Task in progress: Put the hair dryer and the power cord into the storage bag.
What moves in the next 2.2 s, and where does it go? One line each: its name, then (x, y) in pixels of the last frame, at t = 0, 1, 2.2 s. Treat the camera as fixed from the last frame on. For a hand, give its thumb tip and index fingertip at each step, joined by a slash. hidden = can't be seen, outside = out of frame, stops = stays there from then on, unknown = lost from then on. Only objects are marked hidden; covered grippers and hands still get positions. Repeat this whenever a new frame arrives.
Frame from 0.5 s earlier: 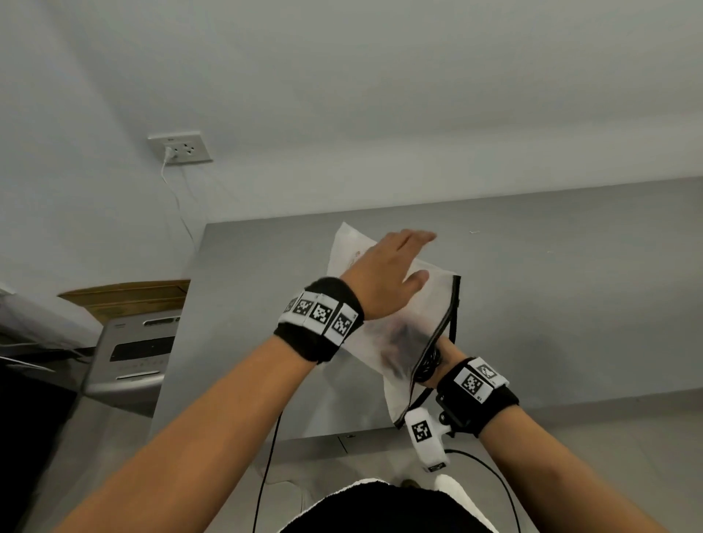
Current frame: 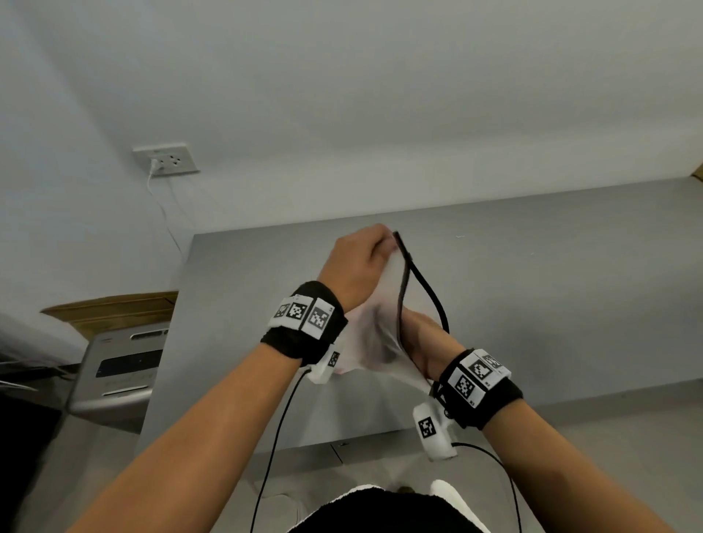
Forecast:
translucent storage bag with black zipper: (379, 319) (337, 311) (335, 312)
red hair dryer with coiled black cord: (370, 339) (333, 318) (332, 322)
left hand: (391, 242)/(391, 252) (278, 251)/(286, 255) (257, 255)/(264, 258)
right hand: (385, 305)/(369, 322) (360, 254)/(360, 240) (419, 258)/(417, 261)

